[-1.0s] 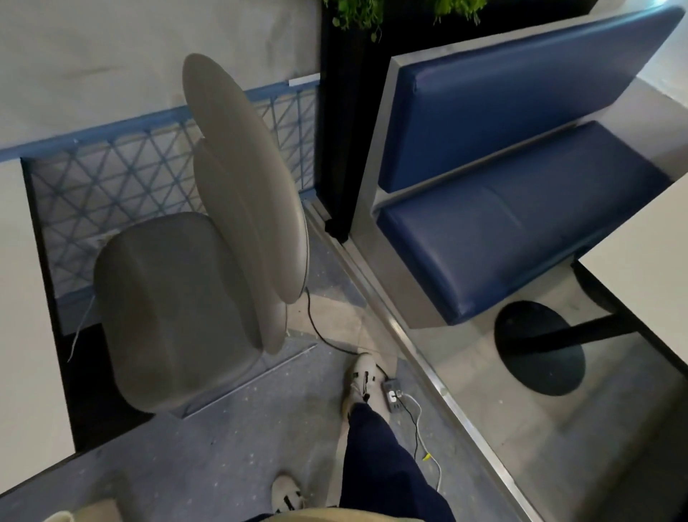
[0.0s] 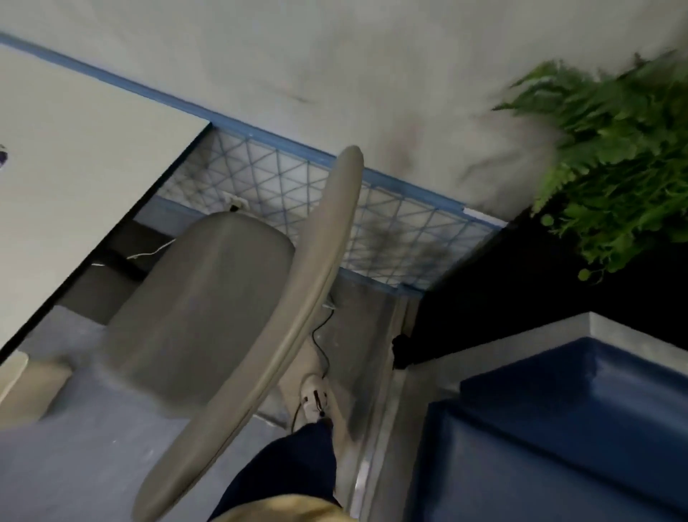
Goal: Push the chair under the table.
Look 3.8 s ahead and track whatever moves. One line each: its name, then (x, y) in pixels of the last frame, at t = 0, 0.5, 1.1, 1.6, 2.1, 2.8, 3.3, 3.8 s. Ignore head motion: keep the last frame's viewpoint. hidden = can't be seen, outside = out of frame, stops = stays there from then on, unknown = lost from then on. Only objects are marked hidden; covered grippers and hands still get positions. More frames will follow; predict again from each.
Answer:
gray padded chair: (242, 334) (242, 334) (242, 334) (245, 301) (234, 297) (194, 263) (173, 249) (159, 245)

